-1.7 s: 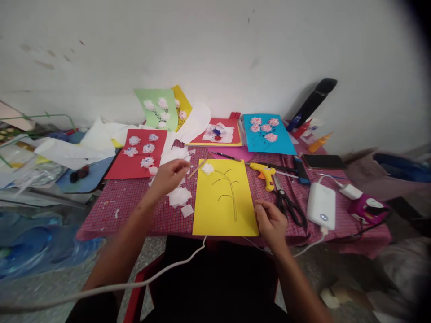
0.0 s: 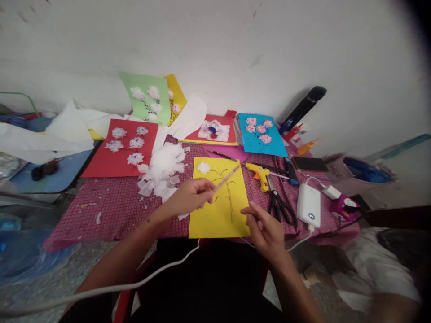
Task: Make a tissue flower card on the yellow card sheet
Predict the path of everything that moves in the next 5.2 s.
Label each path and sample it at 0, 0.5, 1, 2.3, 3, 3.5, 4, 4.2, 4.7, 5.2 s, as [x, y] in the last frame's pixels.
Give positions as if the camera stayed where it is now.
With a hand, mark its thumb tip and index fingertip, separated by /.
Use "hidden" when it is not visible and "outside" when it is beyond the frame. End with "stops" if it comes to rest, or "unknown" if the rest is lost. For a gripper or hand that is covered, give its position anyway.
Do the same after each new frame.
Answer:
wooden pencil: [226, 179] [266, 216] [260, 214] [226, 205] [234, 204] [189, 189] [259, 209] stops
white tissue square: hidden hidden [176, 199] [209, 204] [214, 202] [179, 193] hidden hidden hidden hidden
white tissue square: hidden hidden hidden hidden hidden hidden [148, 204] [148, 204] [151, 202] [199, 155]
left hand: [212, 194]/[215, 194] [175, 213]/[177, 211] [178, 207]/[177, 201] [202, 209]/[205, 212] [165, 198]/[166, 200] [153, 207]/[160, 198] [134, 205]/[139, 194] [149, 208]/[147, 201] [148, 204]/[148, 203] [197, 157]/[195, 158]
right hand: [248, 219]/[248, 202] [252, 215]/[254, 214] [248, 213]/[248, 212] [208, 209]/[215, 205] [219, 204]/[226, 202] [183, 193]/[184, 191] [244, 207]/[249, 208] [247, 210]/[251, 211] [247, 211]/[249, 209] [252, 208]/[248, 201]

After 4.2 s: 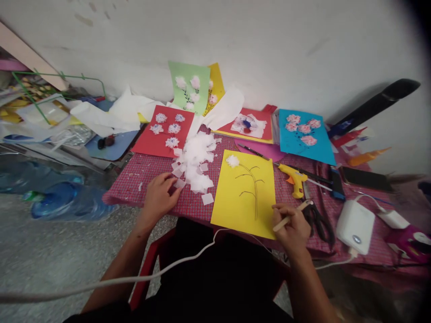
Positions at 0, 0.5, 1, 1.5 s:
white tissue square: [180, 184] [182, 182] [235, 145] [230, 141]
left hand: [179, 188]/[178, 181] [180, 184]/[180, 183] [233, 146]/[230, 148] [228, 141]/[225, 143]
right hand: [275, 211]/[280, 214] [275, 212]/[278, 211] [282, 211]/[278, 202] [281, 208]/[278, 200]

